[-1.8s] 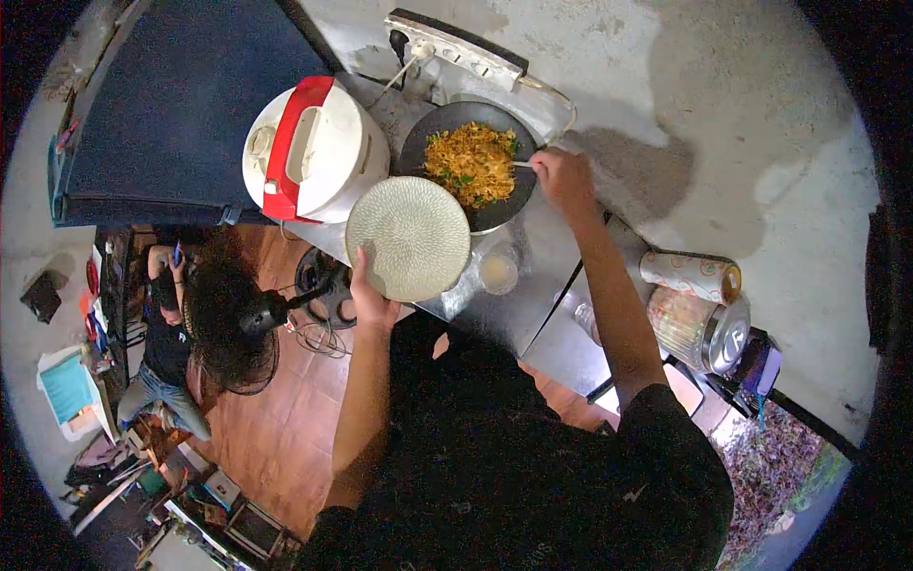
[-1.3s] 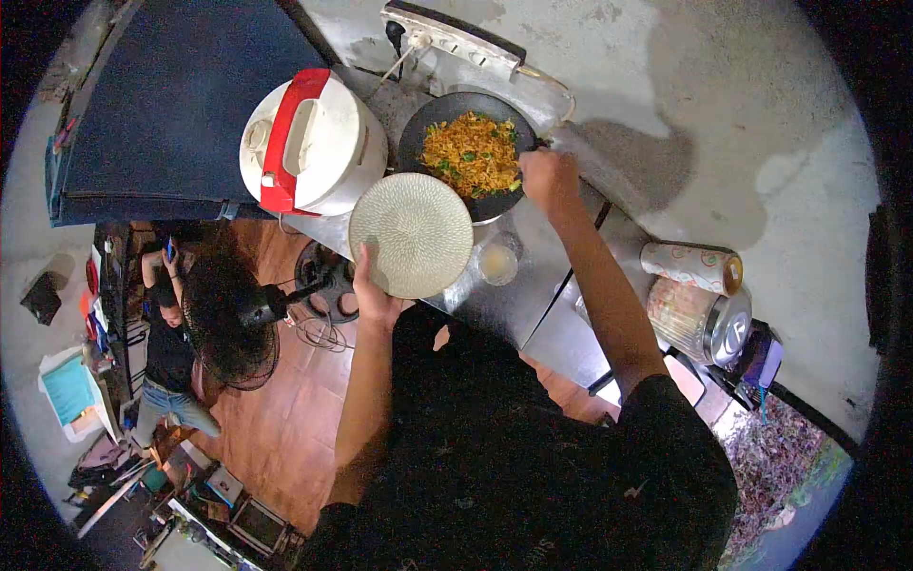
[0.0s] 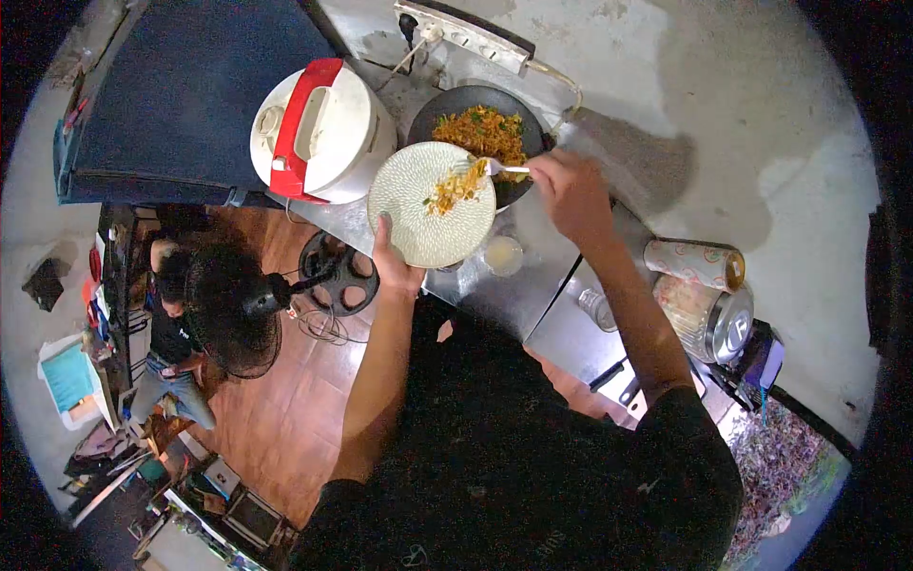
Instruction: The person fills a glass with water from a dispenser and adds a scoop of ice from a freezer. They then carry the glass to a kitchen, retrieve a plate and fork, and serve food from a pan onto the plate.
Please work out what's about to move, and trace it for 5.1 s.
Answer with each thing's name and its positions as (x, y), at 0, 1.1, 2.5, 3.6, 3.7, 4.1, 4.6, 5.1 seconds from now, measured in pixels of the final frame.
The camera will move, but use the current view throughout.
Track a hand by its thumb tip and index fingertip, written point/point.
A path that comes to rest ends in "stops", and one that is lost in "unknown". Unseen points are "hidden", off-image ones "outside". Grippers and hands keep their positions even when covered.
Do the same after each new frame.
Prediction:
cream textured plate: (432, 204) (415, 213) (430, 199) (408, 229) (407, 230) (407, 234) (409, 228) (447, 195)
metal fork: (508, 168) (524, 164) (519, 138) (537, 146) (540, 137) (518, 137) (529, 139) (479, 149)
serving of fried noodles with greens: (456, 187) (436, 200) (439, 185) (416, 214) (415, 217) (418, 219) (419, 213) (455, 174)
left hand: (381, 217)/(403, 198) (364, 227)/(386, 209) (375, 208)/(400, 190) (356, 241)/(378, 225) (357, 242)/(381, 224) (356, 246)/(379, 228) (359, 236)/(382, 221) (389, 199)/(415, 184)
right hand: (540, 175)/(537, 167) (539, 164)/(536, 159) (548, 145)/(547, 143) (554, 147)/(554, 146) (556, 137)/(556, 137) (530, 136)/(527, 134) (545, 138)/(542, 137) (516, 151)/(512, 148)

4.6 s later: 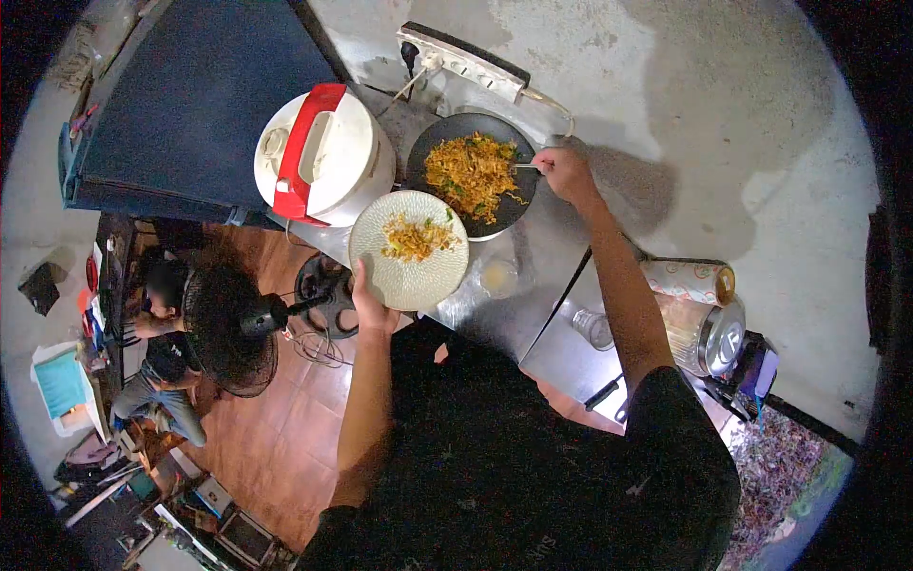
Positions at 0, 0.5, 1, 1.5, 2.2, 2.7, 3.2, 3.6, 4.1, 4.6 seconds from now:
cream textured plate: (408, 251) (445, 220) (450, 234) (421, 239) (400, 254) (398, 244) (400, 239) (406, 237) (424, 219) (432, 207)
metal fork: (524, 166) (477, 176) (496, 177) (516, 184) (520, 177) (502, 211) (498, 204) (501, 200) (510, 190) (476, 211)
serving of fried noodles with greens: (418, 237) (453, 200) (460, 217) (431, 222) (415, 241) (414, 236) (417, 234) (422, 229) (440, 208) (444, 199)
left hand: (361, 259)/(382, 244) (390, 224)/(415, 209) (386, 229)/(412, 213) (358, 243)/(385, 225) (343, 243)/(370, 234) (348, 217)/(381, 220) (349, 213)/(381, 219) (356, 213)/(384, 216) (377, 195)/(409, 199) (383, 184)/(413, 185)
right hand: (539, 164)/(536, 163) (511, 178)/(508, 175) (528, 177)/(528, 175) (541, 190)/(540, 187) (549, 187)/(549, 182) (516, 219)/(517, 218) (508, 214)/(510, 211) (508, 208)/(510, 203) (522, 199)/(523, 196) (504, 235)/(499, 221)

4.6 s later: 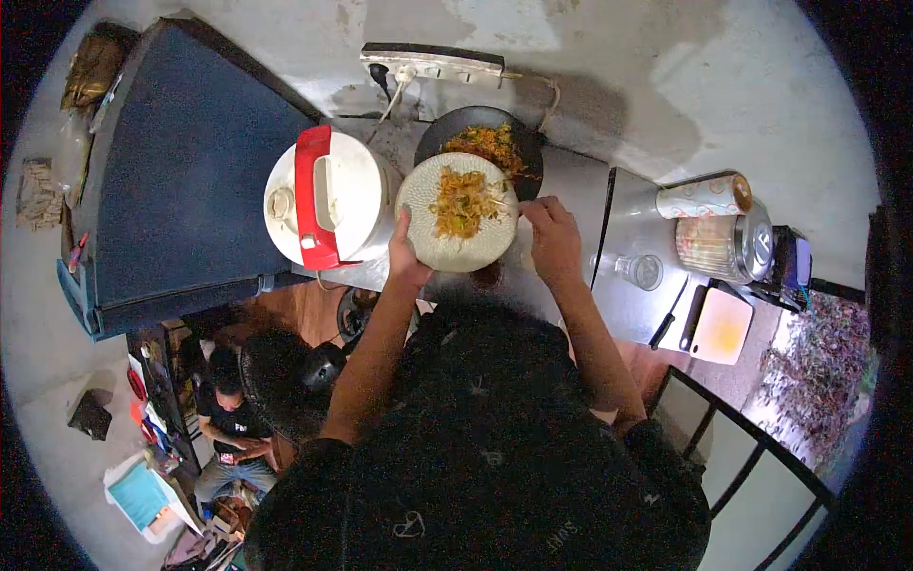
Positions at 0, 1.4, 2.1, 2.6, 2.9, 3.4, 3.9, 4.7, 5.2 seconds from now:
cream textured plate: (456, 213) hidden (449, 253) (451, 254) (449, 244) (466, 206) (458, 215) (445, 260) (448, 248)
metal fork: (502, 204) (513, 147) (517, 161) (519, 162) (524, 161) (502, 180) (507, 169) (512, 183) (525, 172)
serving of fried noodles with greens: (465, 201) hidden (457, 244) (459, 246) (457, 235) (473, 196) (465, 205) (453, 252) (456, 238)
right hand: (535, 218)/(526, 206) (533, 153)/(523, 146) (533, 161)/(528, 157) (533, 161)/(528, 160) (536, 160)/(532, 157) (538, 186)/(527, 180) (557, 181)/(547, 171) (527, 184)/(525, 182) (538, 175)/(538, 172)

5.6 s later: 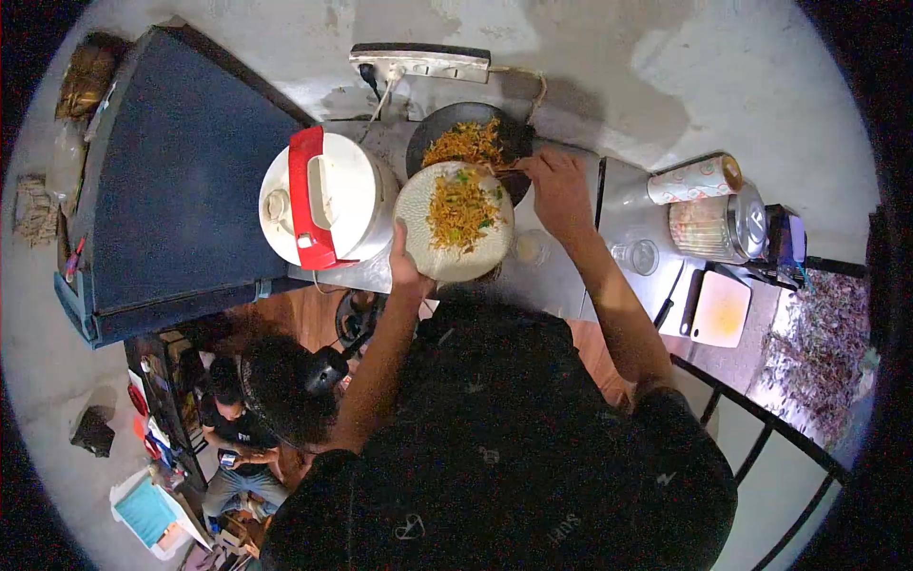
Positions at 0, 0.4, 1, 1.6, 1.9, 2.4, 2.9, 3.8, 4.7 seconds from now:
cream textured plate: (454, 221) (443, 251) (437, 259) (447, 240) (460, 222) (450, 227) (443, 245) (457, 213) (439, 252)
metal fork: (501, 167) (524, 185) (496, 182) (514, 175) (500, 192) (517, 172) (499, 167) (496, 182) (503, 175)
serving of fried noodles with greens: (462, 210) (449, 243) (444, 251) (454, 232) (466, 212) (455, 217) (450, 234) (462, 202) (444, 241)
left hand: (398, 221)/(426, 206) (387, 248)/(417, 237) (382, 256)/(410, 244) (394, 239)/(424, 227) (406, 219)/(434, 205) (394, 229)/(421, 215) (387, 245)/(415, 232) (402, 212)/(430, 197) (382, 251)/(407, 236)
right hand: (535, 170)/(522, 164) (555, 180)/(553, 178) (509, 186)/(510, 184) (532, 177)/(532, 174) (531, 195)/(525, 189) (551, 180)/(546, 174) (514, 169)/(516, 168) (521, 185)/(520, 179) (525, 184)/(517, 173)

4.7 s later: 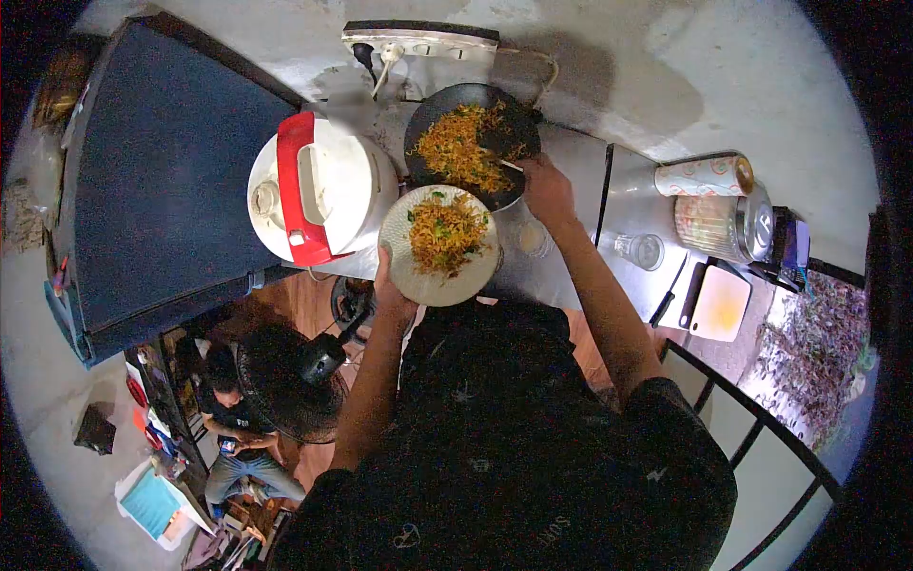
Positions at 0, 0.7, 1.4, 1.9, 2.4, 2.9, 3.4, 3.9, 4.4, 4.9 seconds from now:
cream textured plate: (439, 246) (447, 273) (438, 266) (426, 256) (447, 234) (471, 214) (454, 208) (445, 214) (446, 222) (432, 242)
metal fork: (508, 164) (537, 162) (517, 169) (507, 155) (520, 148) (522, 166) (535, 161) (543, 148) (532, 166) (524, 118)
serving of fried noodles with greens: (445, 234) (447, 258) (438, 251) (429, 242) (448, 219) (472, 196) (456, 191) (445, 196) (450, 205) (435, 226)
left hand: (379, 246)/(405, 228) (396, 305)/(413, 271) (382, 295)/(400, 264) (368, 272)/(394, 248) (394, 252)/(412, 226) (396, 235)/(421, 207) (375, 232)/(402, 201) (369, 236)/(394, 204) (376, 243)/(401, 212) (371, 272)/(390, 242)
right hand: (531, 174)/(523, 162) (564, 161)/(559, 159) (537, 173)/(535, 172) (524, 159)/(523, 156) (543, 150)/(540, 146) (551, 161)/(549, 156) (577, 153)/(572, 142) (582, 138)/(573, 133) (562, 147)/(558, 143) (555, 112)/(554, 113)

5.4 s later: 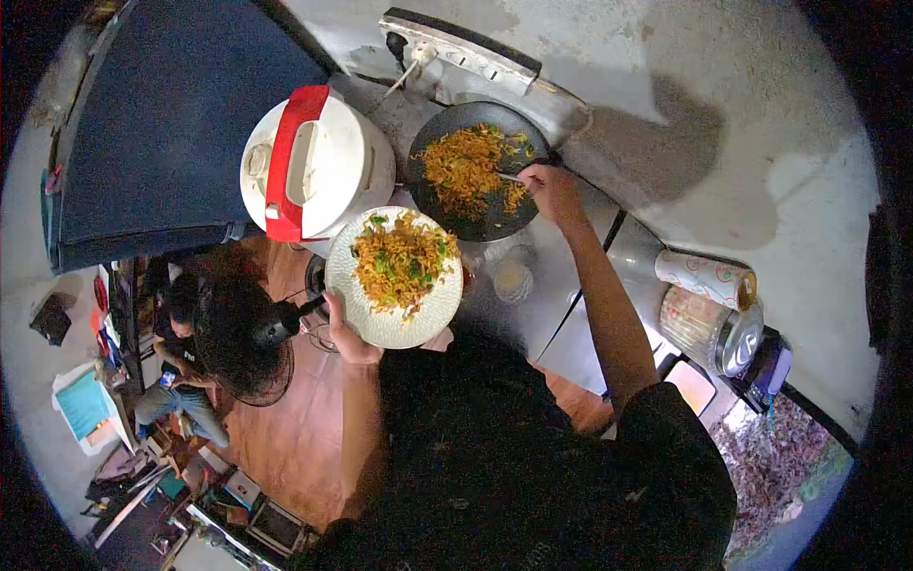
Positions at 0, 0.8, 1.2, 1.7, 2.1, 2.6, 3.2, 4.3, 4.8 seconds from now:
cream textured plate: (394, 277) (391, 275) (396, 273) (451, 252) (438, 269) (403, 272) (395, 278) stops
metal fork: (508, 177) (507, 193) (513, 194) (500, 216) (508, 218) (539, 179) (552, 139) (512, 173) (538, 195)
serving of fried noodles with greens: (401, 261) (400, 259) (404, 256) (460, 233) (446, 251) (409, 254) (400, 262) stops
left hand: (328, 294)/(352, 269) (323, 292)/(352, 264) (327, 287)/(361, 257) (363, 254)/(408, 228) (348, 269)/(388, 240) (329, 282)/(363, 253) (324, 295)/(357, 264) stops
right hand: (524, 180)/(521, 177) (520, 198)/(515, 192) (534, 201)/(531, 194) (544, 226)/(536, 215) (560, 220)/(561, 216) (577, 192)/(577, 186) (563, 144)/(562, 135) (529, 178)/(528, 172) (560, 196)/(556, 192)

